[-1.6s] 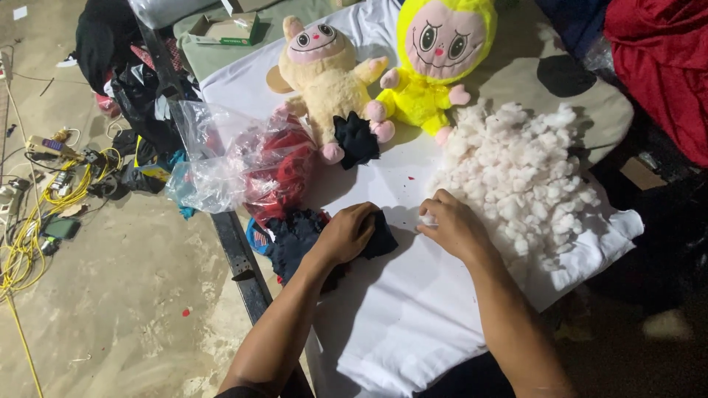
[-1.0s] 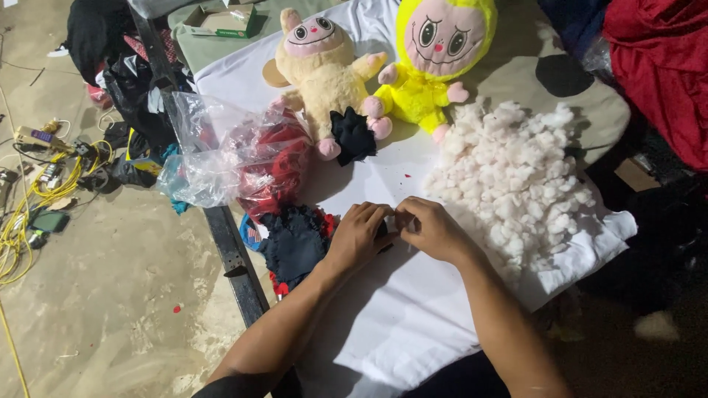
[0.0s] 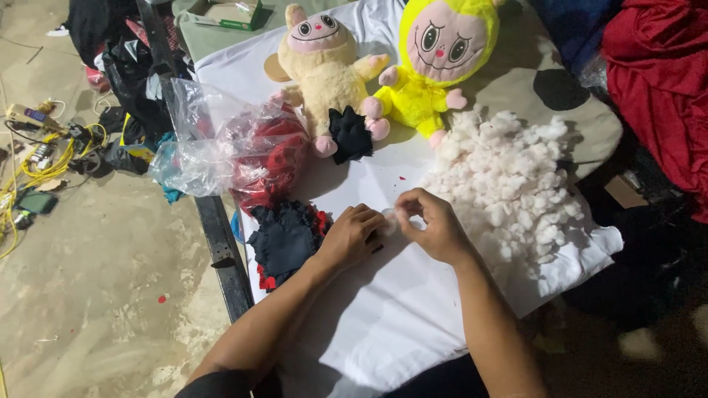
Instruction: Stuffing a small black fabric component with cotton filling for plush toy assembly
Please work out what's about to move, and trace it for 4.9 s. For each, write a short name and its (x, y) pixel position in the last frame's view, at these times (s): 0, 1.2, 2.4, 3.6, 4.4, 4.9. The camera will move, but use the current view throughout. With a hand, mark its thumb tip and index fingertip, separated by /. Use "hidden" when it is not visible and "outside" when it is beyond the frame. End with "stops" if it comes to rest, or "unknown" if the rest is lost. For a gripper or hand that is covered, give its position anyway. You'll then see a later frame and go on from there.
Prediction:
small black spiky fabric piece: (374, 240) (374, 211) (379, 219) (345, 200) (342, 201) (350, 204)
small white cotton tuft: (391, 218) hidden hidden hidden (409, 219) (374, 218)
left hand: (380, 237)/(383, 229) (378, 232)/(371, 187) (370, 249)/(378, 186) (362, 210)/(352, 212) (362, 209)/(356, 203) (375, 215)/(361, 210)
right hand: (398, 216)/(396, 206) (389, 202)/(387, 205) (377, 229)/(400, 243) (384, 235)/(376, 215) (387, 227)/(390, 218) (372, 226)/(379, 222)

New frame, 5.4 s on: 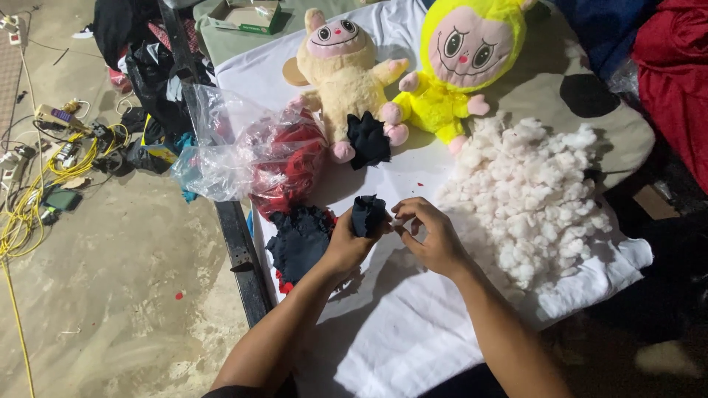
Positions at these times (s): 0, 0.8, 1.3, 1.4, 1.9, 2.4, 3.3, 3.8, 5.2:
small black spiky fabric piece: (368, 216) (367, 214) (380, 225) (383, 228) (389, 234) (384, 221) (389, 236) stops
small white cotton tuft: (396, 224) (391, 224) (411, 260) stops
left hand: (388, 229)/(384, 221) (388, 208)/(388, 218) (380, 238)/(387, 206) (375, 244)/(387, 209) (373, 247)/(389, 206) (384, 238)/(388, 215) (383, 251)/(390, 224) stops
right hand: (399, 226)/(396, 218) (388, 237)/(391, 220) (406, 221)/(411, 221) (405, 222)/(411, 226) (398, 223)/(399, 224) (398, 235)/(399, 224) (397, 242)/(411, 256) (395, 244)/(412, 256) (401, 245)/(421, 258)

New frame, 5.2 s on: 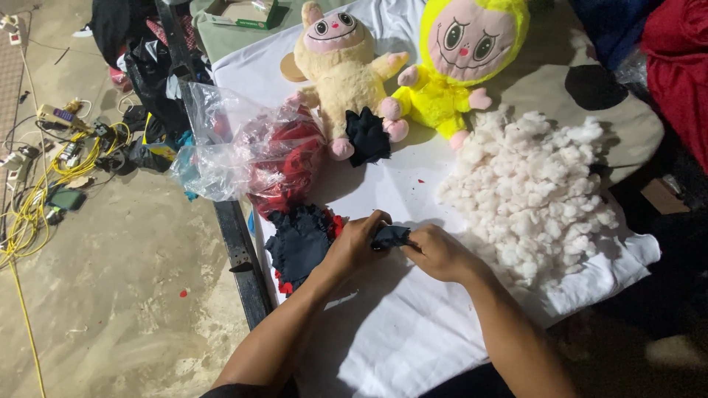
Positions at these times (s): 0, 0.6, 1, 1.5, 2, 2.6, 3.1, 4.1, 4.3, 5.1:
small black spiky fabric piece: (391, 237) (382, 220) (384, 221) (385, 224) (386, 222) (384, 224) (385, 228) (384, 223) (388, 230) (391, 233)
left hand: (385, 251)/(391, 220) (381, 236)/(376, 207) (382, 242)/(379, 203) (381, 241)/(379, 196) (382, 240)/(379, 196) (386, 239)/(386, 207) (383, 243)/(387, 211) (381, 241)/(380, 205) (382, 247)/(386, 210) (382, 248)/(391, 214)
right hand: (403, 243)/(423, 256) (416, 203)/(419, 200) (409, 212)/(411, 213) (401, 217)/(406, 218) (407, 214)/(417, 206) (415, 224)/(403, 220) (384, 246)/(398, 241) (386, 239)/(394, 225) (388, 242)/(403, 243) (400, 241)/(408, 249)

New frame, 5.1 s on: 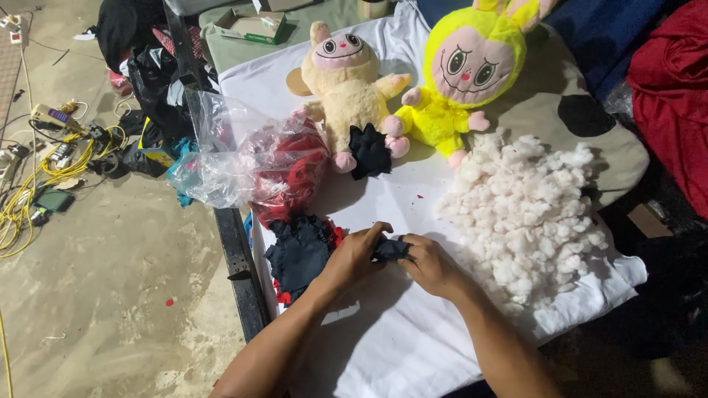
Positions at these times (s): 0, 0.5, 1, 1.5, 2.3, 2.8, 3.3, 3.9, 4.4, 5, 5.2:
small black spiky fabric piece: (391, 249) (388, 248) (386, 246) (383, 238) (387, 244) (385, 239) (375, 223) stops
small white cotton tuft: hidden hidden hidden hidden hidden hidden (416, 261) (401, 246) (398, 250) stops
left hand: (380, 263)/(391, 229) (379, 261)/(388, 227) (382, 260)/(389, 230) (384, 256)/(382, 226) (386, 262)/(387, 230) (385, 257)/(383, 229) (385, 247)/(378, 221) (394, 246)/(384, 226) (395, 248)/(381, 227) (397, 255)/(380, 234) (401, 256)/(385, 231)
right hand: (399, 256)/(407, 265) (392, 258)/(410, 266) (391, 255)/(410, 270) (388, 253)/(395, 241) (390, 255)/(399, 257) (393, 249)/(399, 230) (400, 253)/(404, 235) (403, 255)/(414, 246) (398, 252)/(405, 247) (396, 257)/(393, 241) (397, 256)/(394, 250)

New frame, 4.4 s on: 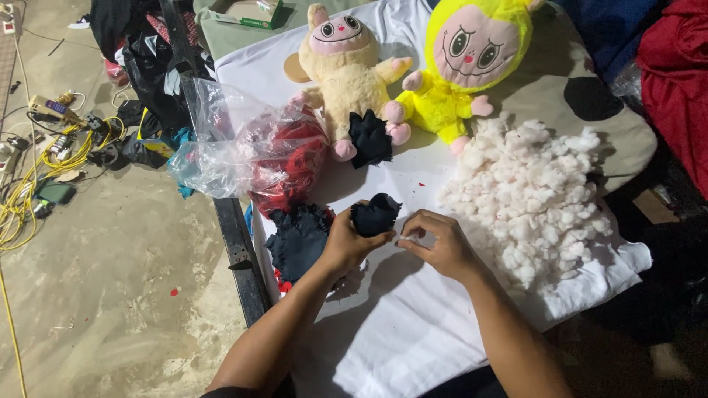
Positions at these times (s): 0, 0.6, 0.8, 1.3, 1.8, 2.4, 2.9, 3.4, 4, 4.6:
small black spiky fabric piece: (375, 216) (378, 215) (378, 216) (384, 221) (387, 226) (387, 226) (387, 228) (392, 232) (397, 239) (396, 241)
small white cotton tuft: (398, 239) (399, 238) (404, 241) (423, 248) (423, 248) hidden hidden hidden hidden hidden
left hand: (396, 237)/(381, 216) (397, 244)/(380, 223) (402, 246)/(385, 220) (391, 241)/(385, 214) (385, 243)/(388, 215) (388, 244)/(389, 215) (388, 247)/(390, 219) (387, 252)/(393, 220) (391, 259)/(400, 229) (392, 261)/(398, 229)
right hand: (399, 241)/(405, 236) (396, 246)/(393, 230) (397, 245)/(395, 239) (418, 216)/(415, 219) (417, 218)/(410, 220) (399, 239)/(405, 227) (391, 247)/(400, 236) (391, 245)/(404, 240) (400, 247)/(416, 255) (395, 248)/(416, 258)

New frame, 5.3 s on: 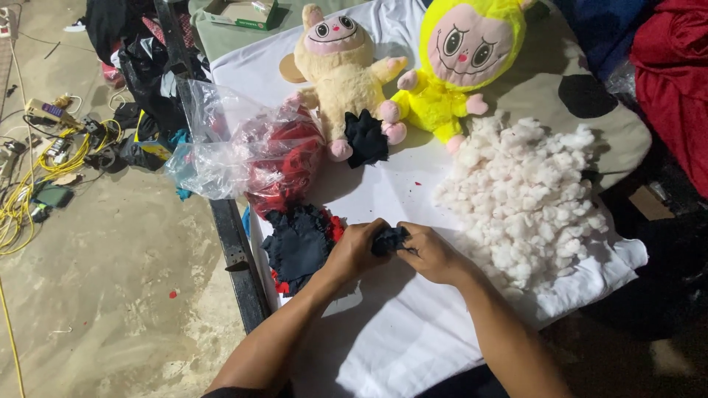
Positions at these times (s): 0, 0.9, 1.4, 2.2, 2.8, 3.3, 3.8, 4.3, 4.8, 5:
small black spiky fabric piece: (388, 240) (385, 231) (382, 221) (377, 232) (371, 216) (365, 215) (366, 214) (370, 219) (358, 210) (359, 206)
small white cotton tuft: hidden hidden hidden (404, 245) (400, 233) (396, 229) (404, 238) (394, 238) (424, 236) hidden
left hand: (385, 258)/(388, 235) (385, 249)/(387, 221) (384, 240)/(383, 212) (390, 232)/(391, 217) (398, 238)/(384, 211) (389, 233)/(380, 219) (388, 229)/(381, 224) (390, 237)/(382, 223) (376, 227)/(368, 209) (380, 224)/(372, 207)
right hand: (395, 251)/(405, 257) (400, 242)/(403, 235) (398, 237)/(402, 211) (404, 252)/(402, 240) (401, 238)/(403, 230) (405, 233)/(407, 230) (398, 241)/(404, 233) (395, 238)/(398, 236) (420, 234)/(412, 234) (403, 244)/(406, 220)

